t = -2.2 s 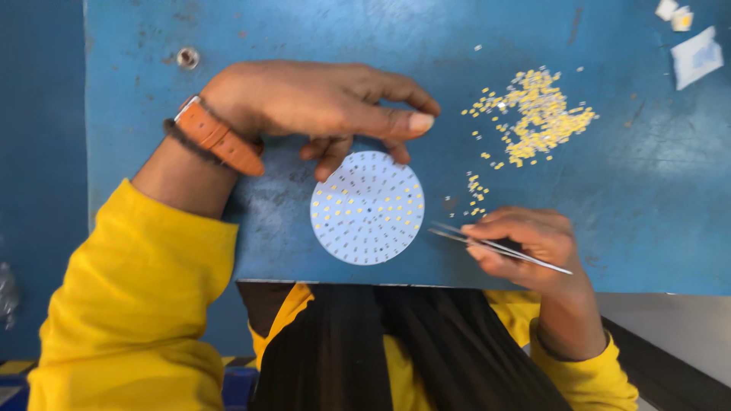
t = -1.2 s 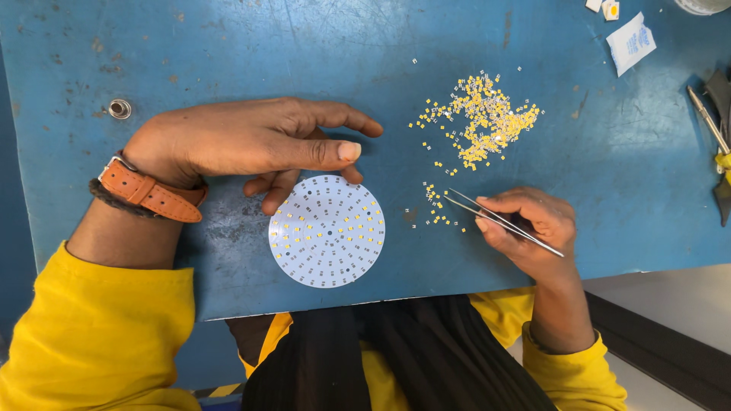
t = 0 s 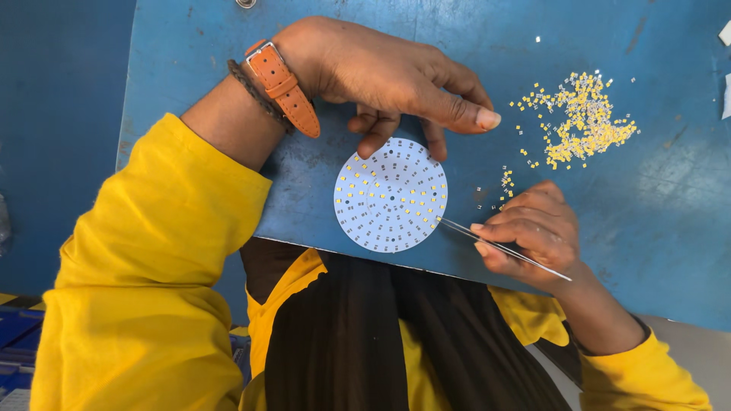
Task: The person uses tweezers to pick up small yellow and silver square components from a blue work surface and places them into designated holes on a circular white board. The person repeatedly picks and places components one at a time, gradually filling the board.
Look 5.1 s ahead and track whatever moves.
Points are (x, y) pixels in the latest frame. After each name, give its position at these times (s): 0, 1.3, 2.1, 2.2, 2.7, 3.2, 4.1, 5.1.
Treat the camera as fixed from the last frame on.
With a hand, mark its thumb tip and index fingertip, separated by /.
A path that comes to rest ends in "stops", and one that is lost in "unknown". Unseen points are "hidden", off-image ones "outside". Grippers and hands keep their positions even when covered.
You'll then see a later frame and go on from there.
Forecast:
metal tweezers: (505, 249) (547, 227) (475, 283) (475, 282) (514, 283) (541, 260) (521, 154) (483, 258)
round white LED board: (391, 195) (391, 195) (391, 195) (391, 195) (391, 195) (391, 195) (379, 186) (391, 144)
left hand: (485, 125)/(479, 113) (466, 141)/(469, 123) (486, 124)/(480, 109) (484, 124)/(477, 103) (479, 111)/(470, 100) outside (225, 202)/(243, 152) outside
right hand: (473, 246)/(482, 231) (514, 217)/(532, 202) (452, 263)/(463, 254) (452, 263)/(463, 254) (489, 260)/(503, 250) (527, 245)/(515, 237) (512, 139)/(500, 145) (466, 258)/(453, 245)

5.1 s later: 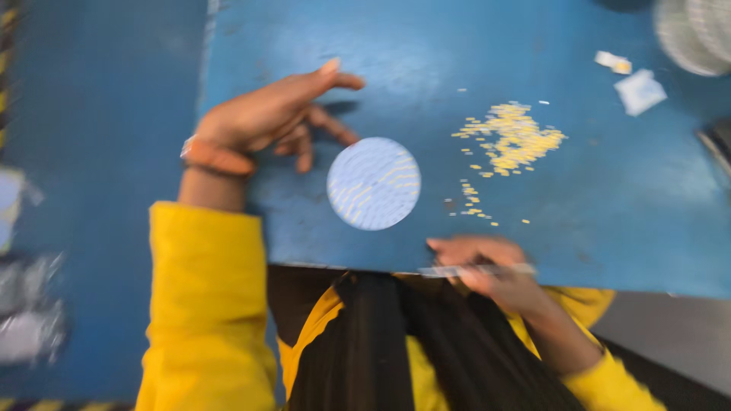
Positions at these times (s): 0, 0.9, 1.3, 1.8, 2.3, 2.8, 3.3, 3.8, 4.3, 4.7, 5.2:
metal tweezers: (480, 271) (596, 228) (508, 293) (512, 283) (512, 281) (505, 299) (468, 297) (458, 296) (526, 290) stops
round white LED board: (373, 184) (428, 206) stops
left hand: (330, 71)/(355, 83) (340, 150)/(346, 124) (410, 94)/(421, 111) (405, 112)/(417, 120) (402, 115)/(417, 123) (426, 119)/(436, 119) (430, 126)/(435, 126) (423, 128)/(431, 127) (398, 143)/(417, 132) (397, 141)/(417, 132) (411, 141)/(430, 130)
right hand: (465, 273)/(451, 265) (581, 220)/(566, 210) (490, 276)/(497, 266) (491, 265)/(503, 258) (490, 267)/(501, 257) (480, 279)/(487, 271) (450, 277)/(461, 269) (441, 276)/(452, 269) (507, 271)/(515, 265) (499, 269)/(513, 263) (500, 269)/(509, 264)

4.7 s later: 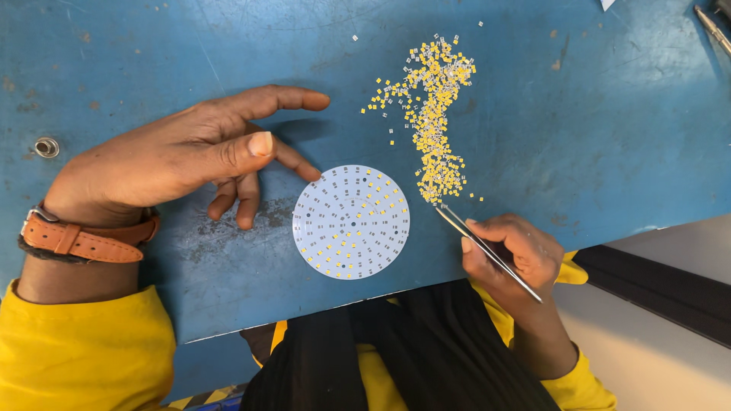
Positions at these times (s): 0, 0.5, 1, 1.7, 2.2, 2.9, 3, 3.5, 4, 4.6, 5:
metal tweezers: (489, 252) (494, 253) (423, 262) (484, 249) (487, 246) (492, 252) (480, 260) (436, 235) (442, 226) (493, 261) (492, 239)
left hand: (272, 140)/(317, 99) (285, 141)/(331, 95) (317, 122)/(342, 88) (294, 140)/(333, 94) (281, 149)/(319, 103) (282, 150)/(324, 102) (290, 148)/(329, 97) (318, 135)/(344, 88) (321, 135)/(348, 88) (298, 153)/(330, 98) (292, 158)/(324, 107)
right hand: (465, 234)/(480, 225) (466, 236)/(475, 228) (394, 239)/(406, 231) (455, 231)/(467, 221) (462, 231)/(476, 223) (466, 239)/(476, 229) (449, 243)/(457, 232) (404, 239)/(407, 218) (411, 231)/(410, 210) (467, 251)/(472, 235) (464, 229)/(472, 213)

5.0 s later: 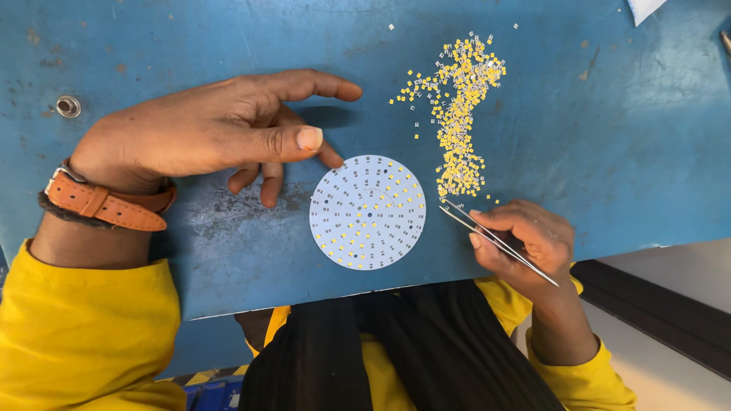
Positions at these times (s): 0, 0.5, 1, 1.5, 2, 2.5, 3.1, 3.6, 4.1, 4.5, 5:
metal tweezers: (499, 243) (498, 243) (480, 245) (472, 216) (508, 185) (480, 179) (484, 229) (480, 221) (508, 213) (508, 216) (489, 219)
left hand: (317, 143)/(348, 95) (315, 142)/(349, 94) (326, 135)/(362, 88) (345, 130)/(369, 81) (334, 136)/(367, 87) (336, 142)/(364, 91) (337, 138)/(371, 82) (344, 135)/(367, 84) (330, 147)/(366, 91) (334, 142)/(365, 90) (345, 138)/(367, 84)
right hand: (472, 231)/(481, 216) (469, 233)/(480, 218) (450, 244)/(450, 223) (451, 226)/(438, 201) (467, 177)/(475, 160) (448, 166)/(462, 149) (453, 230)/(454, 209) (454, 226)/(447, 205) (474, 191)/(487, 184) (471, 208)/(477, 195) (456, 221)/(456, 205)

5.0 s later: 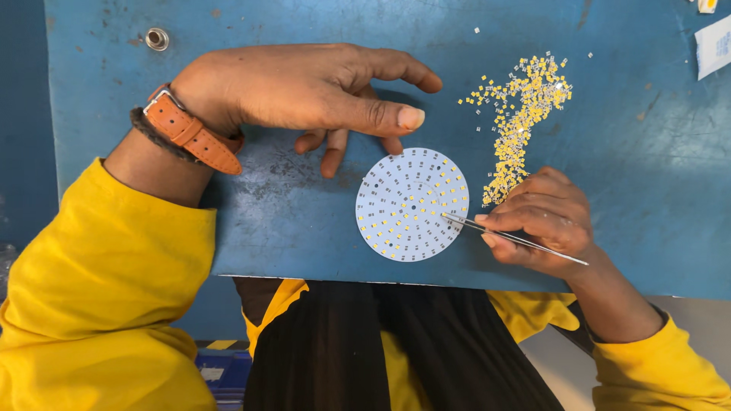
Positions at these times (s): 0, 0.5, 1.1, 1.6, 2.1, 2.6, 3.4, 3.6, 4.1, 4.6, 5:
metal tweezers: (515, 239) (552, 252) (558, 261) (551, 259) (556, 260) (521, 232) (565, 260) (556, 259) (557, 257) (519, 250) (557, 247)
left hand: (414, 128)/(432, 83) (400, 129)/(426, 88) (373, 130)/(399, 91) (373, 135)/(400, 90) (379, 136)/(408, 89) (393, 131)/(421, 87) (367, 137)/(395, 92) (356, 135)/(388, 94) (365, 135)/(396, 95) (384, 131)/(415, 89) (382, 134)/(410, 90)
right hand: (481, 234)/(484, 219) (515, 237)/(525, 225) (528, 244)/(537, 232) (524, 247)/(532, 234) (524, 250)/(534, 234) (492, 236)/(489, 216) (535, 248)/(546, 234) (527, 247)/(537, 232) (530, 246)/(540, 234) (488, 250)/(487, 230) (516, 227)/(525, 211)

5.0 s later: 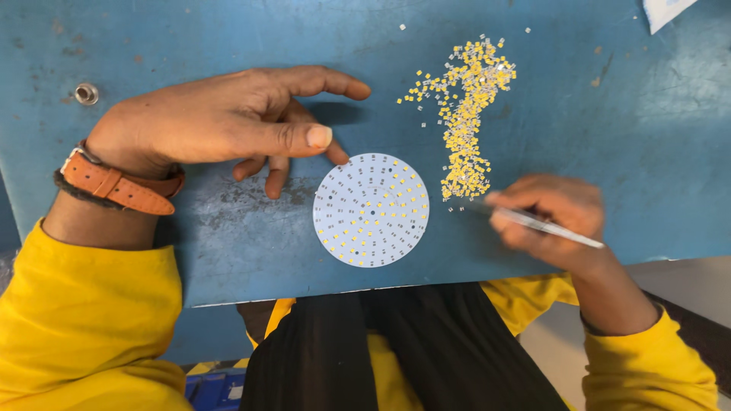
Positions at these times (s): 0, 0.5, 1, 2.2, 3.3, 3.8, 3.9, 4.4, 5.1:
metal tweezers: (539, 225) (528, 250) (510, 246) (495, 249) (506, 247) (486, 243) (490, 245) (532, 243) (488, 257)
right hand: (496, 210)/(502, 193) (493, 240)/(504, 227) (479, 236)/(492, 220) (467, 250)/(463, 229) (475, 247)/(477, 226) (456, 246)/(457, 224) (464, 248)/(464, 225) (501, 234)/(510, 218) (458, 255)/(461, 237)

